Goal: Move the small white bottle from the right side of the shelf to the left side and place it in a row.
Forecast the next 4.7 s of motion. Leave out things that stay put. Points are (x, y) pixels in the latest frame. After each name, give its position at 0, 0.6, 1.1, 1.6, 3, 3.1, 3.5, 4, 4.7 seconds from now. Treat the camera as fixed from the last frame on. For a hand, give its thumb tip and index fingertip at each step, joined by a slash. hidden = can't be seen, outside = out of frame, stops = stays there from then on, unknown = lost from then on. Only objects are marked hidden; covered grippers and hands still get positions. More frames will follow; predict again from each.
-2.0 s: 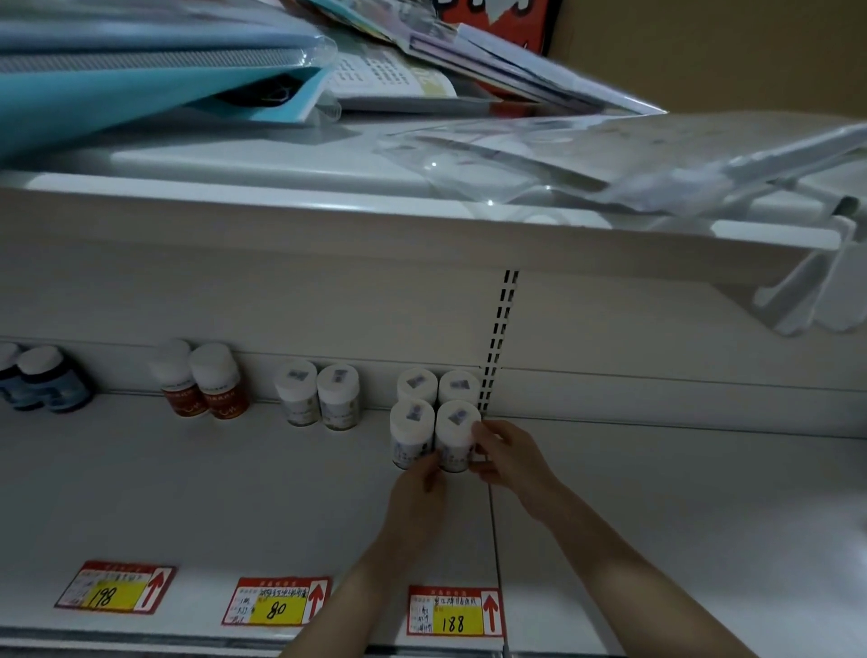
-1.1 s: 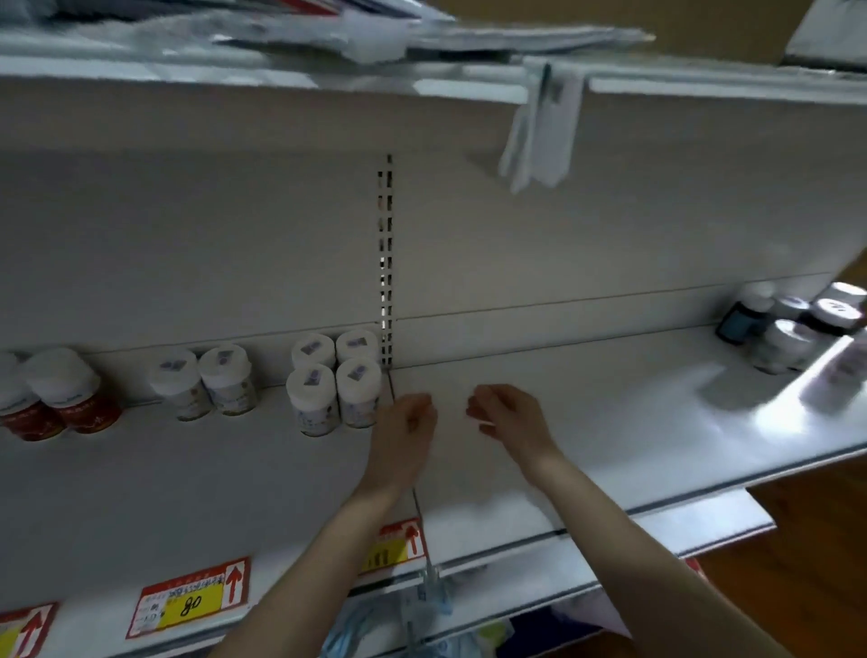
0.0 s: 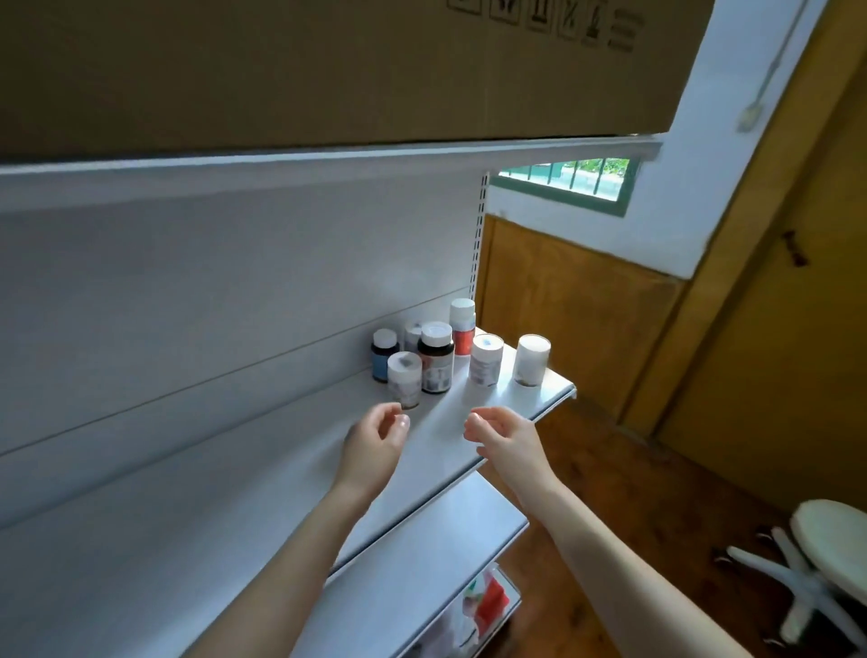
small white bottle with gold band: (404, 379) (405, 376) (404, 322) (388, 330) hidden hidden hidden hidden outside
left hand: (403, 417)/(401, 407) (393, 390)/(390, 378) (391, 309)/(386, 316) (371, 309)/(367, 323) unknown
right hand: (468, 413)/(465, 414) (421, 376)/(415, 374) (416, 303)/(418, 311) (399, 295)/(396, 298) unknown

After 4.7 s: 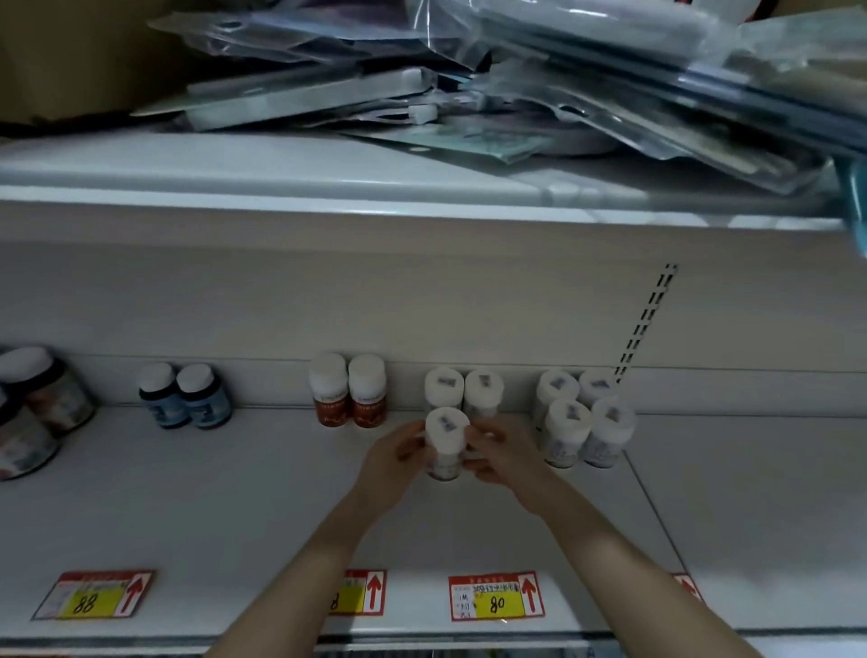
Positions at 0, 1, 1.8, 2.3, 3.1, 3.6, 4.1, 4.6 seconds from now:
left hand: (431, 447)/(435, 421) (425, 435)/(429, 413) (515, 431)/(520, 441) outside outside outside outside outside
right hand: (465, 429)/(457, 438) (465, 420)/(456, 432) (568, 432)/(558, 451) outside outside outside outside outside

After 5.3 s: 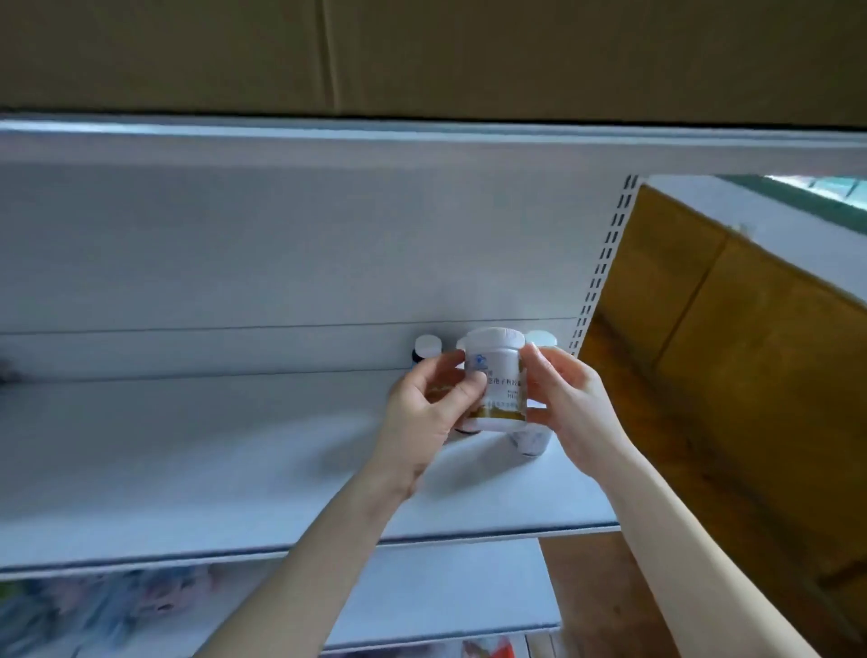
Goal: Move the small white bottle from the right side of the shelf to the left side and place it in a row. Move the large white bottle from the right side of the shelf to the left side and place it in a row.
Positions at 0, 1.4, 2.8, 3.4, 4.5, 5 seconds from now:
small white bottle with gold band: (493, 379) outside outside outside stops
left hand: (486, 375)/(482, 357) outside outside outside outside outside
right hand: (524, 344)/(508, 353) outside outside outside outside outside

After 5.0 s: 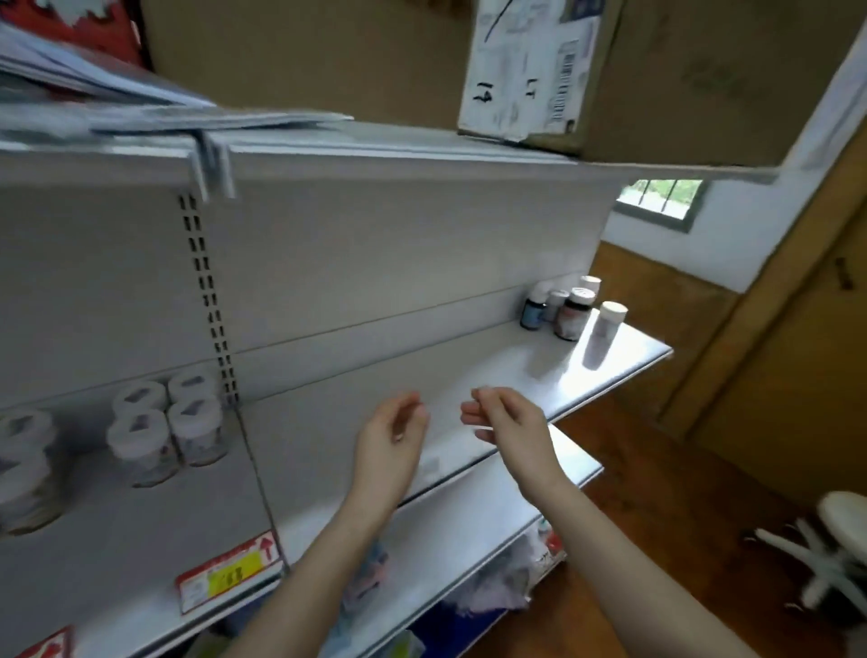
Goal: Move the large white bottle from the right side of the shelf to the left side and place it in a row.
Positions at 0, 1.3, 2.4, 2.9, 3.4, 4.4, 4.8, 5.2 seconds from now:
large white bottle: (610, 320) (610, 320) (643, 257) (590, 281) (483, 342) (119, 437) (99, 448) (145, 496)
left hand: (423, 407)/(422, 394) (630, 321)/(622, 319) (652, 241)/(632, 248) (596, 267)/(594, 267) (486, 334)/(487, 329) (66, 435)/(75, 429) (47, 445)/(54, 439) (112, 509)/(119, 483)
right hand: (478, 388)/(466, 399) (649, 312)/(639, 312) (666, 245)/(654, 245) (607, 265)/(593, 267) (491, 321)/(494, 325) (136, 396)/(111, 414) (119, 410)/(100, 426) (165, 460)/(155, 464)

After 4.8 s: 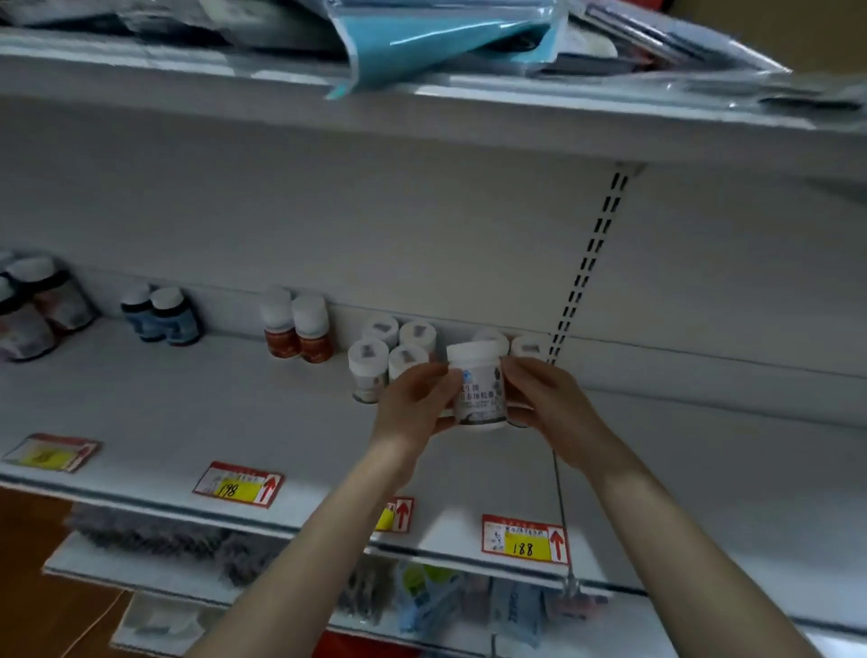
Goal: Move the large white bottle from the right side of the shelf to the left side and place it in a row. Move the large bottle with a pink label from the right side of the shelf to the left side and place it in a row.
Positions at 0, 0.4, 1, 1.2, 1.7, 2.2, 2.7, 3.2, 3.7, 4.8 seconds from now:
large white bottle: (477, 384) (483, 435) (482, 427) stops
left hand: (456, 368)/(459, 364) (465, 435)/(471, 415) (461, 412)/(475, 402) (462, 409)/(478, 400) (463, 409)/(477, 399) (458, 400)/(464, 389) (651, 449)/(653, 428) outside outside outside
right hand: (503, 361)/(483, 366) (510, 417)/(497, 413) (499, 414)/(490, 414) (498, 409)/(489, 409) (499, 407)/(487, 409) (539, 413)/(526, 418) (732, 472)/(718, 471) outside outside outside

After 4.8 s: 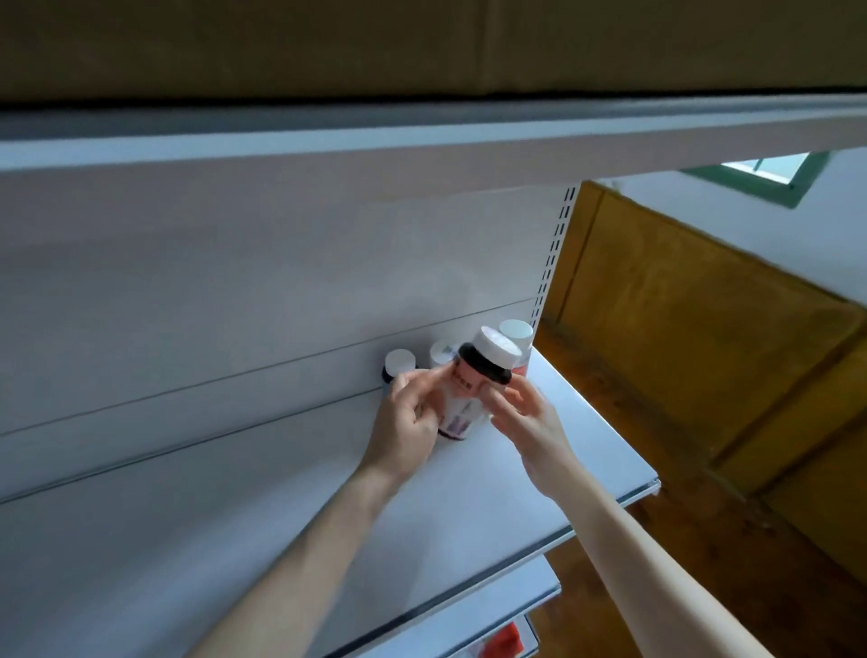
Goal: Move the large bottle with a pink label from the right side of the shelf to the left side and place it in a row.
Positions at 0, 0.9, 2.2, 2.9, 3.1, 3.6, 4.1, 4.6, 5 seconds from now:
large dark bottle with pink label: (474, 383) (247, 428) hidden hidden hidden hidden hidden hidden hidden
left hand: (433, 397)/(457, 360) (200, 446)/(198, 396) unknown
right hand: (480, 388)/(479, 378) (286, 389)/(258, 401) unknown

